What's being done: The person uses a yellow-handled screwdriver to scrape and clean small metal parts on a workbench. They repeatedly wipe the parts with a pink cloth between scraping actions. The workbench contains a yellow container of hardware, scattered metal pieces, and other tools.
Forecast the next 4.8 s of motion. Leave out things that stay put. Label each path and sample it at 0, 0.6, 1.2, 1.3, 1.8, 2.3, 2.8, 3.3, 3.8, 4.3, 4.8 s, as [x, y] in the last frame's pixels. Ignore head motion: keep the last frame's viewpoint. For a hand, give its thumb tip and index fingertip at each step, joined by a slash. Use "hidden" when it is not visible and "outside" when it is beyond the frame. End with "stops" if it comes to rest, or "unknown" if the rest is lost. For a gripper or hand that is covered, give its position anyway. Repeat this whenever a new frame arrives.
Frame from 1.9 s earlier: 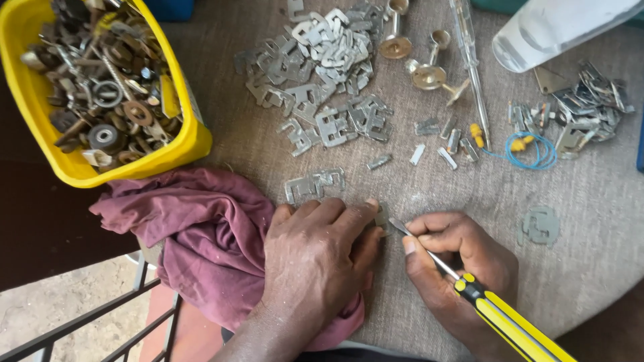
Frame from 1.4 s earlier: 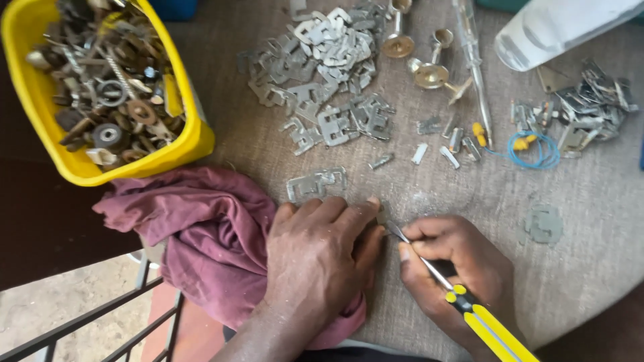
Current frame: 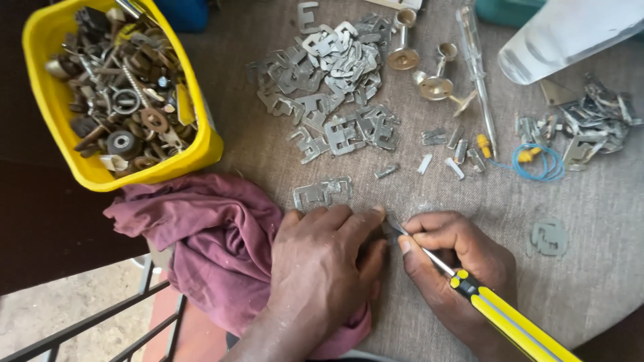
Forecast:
yellow-handled screwdriver: [481, 298] [485, 292] [474, 284] [489, 290] [484, 287] [487, 284] [491, 288] [564, 237] [448, 244] [439, 257] [439, 257]
pink cloth: [226, 247] [226, 247] [226, 247] [226, 247] [226, 247] [226, 247] [226, 247] [226, 247] [226, 266] [226, 267] [231, 269]
small notched metal plate: [388, 223] [389, 224] [389, 225] [394, 232] [393, 229] [391, 225] [392, 228] [380, 226] [380, 226] [378, 230] [387, 261]
left hand: [386, 243]/[380, 215] [385, 244]/[383, 215] [385, 242]/[382, 215] [392, 249]/[388, 221] [389, 245]/[384, 216] [387, 243]/[383, 213] [387, 244]/[385, 215] [361, 264]/[363, 235] [359, 284]/[351, 282] [307, 252]/[297, 266] [336, 269]/[320, 270]
right hand: [405, 240]/[414, 247] [407, 234]/[423, 241] [402, 230]/[418, 235] [415, 238]/[427, 240] [410, 235]/[425, 240] [410, 234]/[427, 238] [413, 237]/[425, 241] [482, 230]/[471, 271] [443, 260]/[474, 273] [376, 248]/[390, 225] [398, 284]/[412, 268]

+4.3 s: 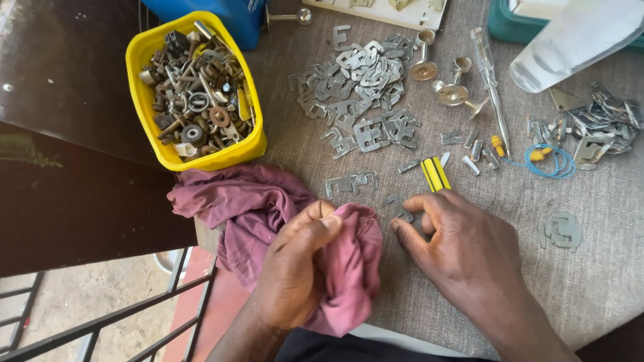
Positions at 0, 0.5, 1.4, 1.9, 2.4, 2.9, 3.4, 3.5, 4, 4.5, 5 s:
small notched metal plate: [396, 210] [404, 227] [402, 243] [401, 251] hidden hidden hidden hidden [384, 230] [396, 248] [406, 234]
left hand: [337, 221]/[329, 231] [361, 237]/[347, 237] [381, 245]/[368, 246] [385, 247]/[384, 252] [392, 249]/[398, 242] [404, 252]/[374, 275] [386, 242]/[393, 247] [389, 242]/[407, 232] [377, 237]/[375, 258] [375, 216]/[395, 258] [401, 245]/[386, 261]
right hand: [394, 226]/[407, 209] [414, 250]/[426, 236] [405, 257]/[382, 222] [431, 249]/[418, 245] [404, 264]/[401, 234] [427, 243]/[419, 220] [450, 242]/[442, 224] [446, 243]/[437, 225] [440, 244]/[429, 224] [439, 249]/[437, 229] [424, 250]/[420, 233]

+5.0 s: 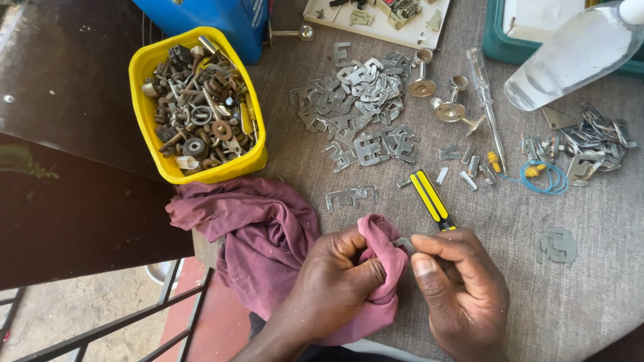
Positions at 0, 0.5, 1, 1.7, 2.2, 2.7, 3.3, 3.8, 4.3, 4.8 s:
yellow-handled screwdriver: [444, 222] [444, 222] [444, 222] [444, 222] [444, 222] [444, 222] [444, 222] [431, 214] [555, 184] [575, 259]
pink cloth: [273, 248] [273, 245] [273, 245] [271, 246] [273, 245] [268, 245] [260, 240] stops
small notched metal plate: [404, 245] [408, 250] [410, 249] [409, 236] [417, 234] [400, 251] [423, 232] [420, 240] [420, 238] [408, 228]
left hand: [398, 257]/[385, 272] [376, 233]/[402, 246] [397, 252]/[385, 280] [392, 237]/[373, 275] [366, 218]/[389, 244] [381, 238]/[366, 264] [365, 232]/[352, 249] [382, 291]/[416, 257] [435, 258]/[414, 262] [401, 254]/[396, 254]
right hand: [421, 262]/[418, 245] [438, 255]/[434, 252] [419, 254]/[419, 264] [423, 251]/[417, 234] [441, 244]/[438, 235] [403, 266]/[412, 259] [421, 247]/[435, 233] [449, 247]/[441, 207] [555, 210]/[519, 233] [489, 239]/[478, 220]

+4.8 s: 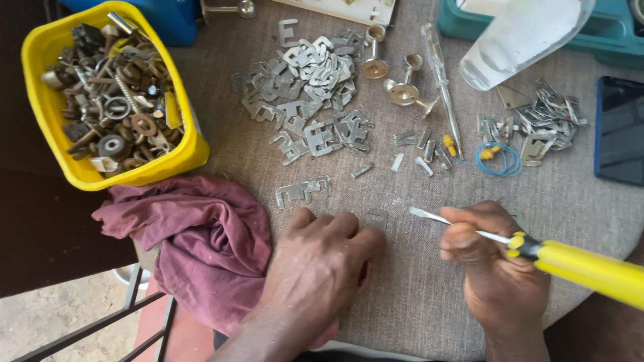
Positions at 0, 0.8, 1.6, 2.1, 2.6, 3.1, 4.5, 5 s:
yellow-handled screwdriver: [543, 254] [468, 293] [472, 288] [469, 283] [484, 278] [465, 281] [476, 287] [475, 283]
left hand: [369, 252]/[364, 253] [378, 261]/[375, 243] [382, 259]/[370, 245] [385, 264]/[370, 251] [388, 268]/[375, 251] [390, 268]/[373, 250] [387, 257]/[370, 249] [386, 258]/[368, 250]
right hand: [458, 234]/[448, 213] [409, 242]/[418, 246] [413, 239]/[421, 243] [411, 235]/[417, 238] [423, 232]/[425, 234] [410, 234]/[418, 236] [413, 240]/[425, 244] [411, 237]/[422, 240]

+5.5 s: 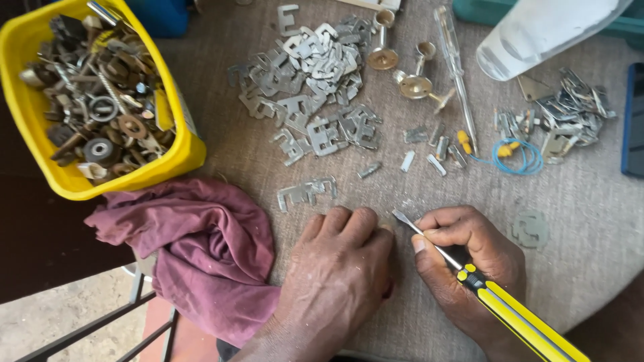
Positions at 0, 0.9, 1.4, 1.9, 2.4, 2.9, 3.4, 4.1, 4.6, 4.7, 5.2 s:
yellow-handled screwdriver: [485, 291] [486, 289] [537, 283] [433, 233] [434, 225] stops
pink cloth: [204, 254] [204, 254] [204, 254] [204, 254] [204, 254] [226, 266] [228, 265] [228, 263] [230, 262] [232, 265] [227, 262]
small notched metal plate: [387, 225] [387, 226] [394, 227] [386, 230] [421, 253] [398, 298] [392, 272] [390, 270] [388, 268] hidden hidden
left hand: [391, 269]/[375, 258] [391, 274]/[375, 259] [385, 237]/[386, 235] [379, 241]/[363, 239] [396, 289]/[386, 278] [352, 255]/[339, 284] [325, 233]/[346, 239] [361, 278]/[341, 292] [356, 272]/[369, 261] [384, 298]/[388, 264] [380, 285]/[354, 311]
right hand: [418, 240]/[426, 243] [417, 239]/[426, 242] [453, 234]/[455, 243] [422, 267]/[464, 296] [425, 270]/[438, 266] [397, 325]/[415, 333] [383, 287]/[410, 301] [384, 286]/[376, 265] [392, 283]/[385, 273] [393, 288]/[388, 287] [394, 305]/[380, 285]

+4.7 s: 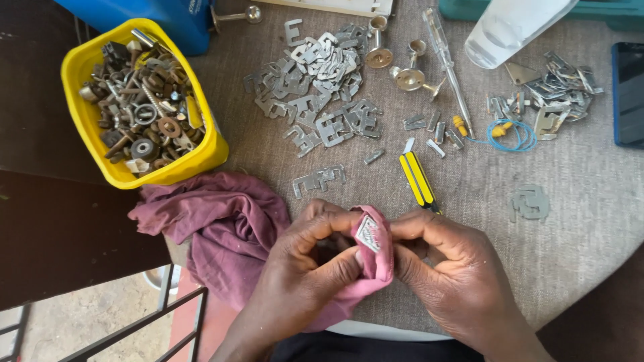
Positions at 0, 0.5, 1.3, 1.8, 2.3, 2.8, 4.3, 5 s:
pink cloth: [240, 242] [235, 241] [232, 241] [230, 243] [231, 243] [226, 244] [221, 239] [236, 237]
small notched metal plate: hidden hidden hidden hidden [377, 224] [366, 242] [474, 219] [522, 199]
left hand: [369, 255]/[373, 229] [365, 245]/[345, 271] [365, 252]/[353, 280] [360, 246]/[346, 287] [352, 240]/[371, 221] [346, 233]/[333, 268] [346, 248]/[347, 258] [342, 280]/[362, 251]
right hand: [378, 249]/[375, 251] [379, 263]/[367, 248] [396, 251]/[401, 229] [387, 254]/[395, 230] [402, 236]/[404, 201] [365, 276]/[369, 232] [501, 223]/[500, 201] [412, 226]/[429, 176]

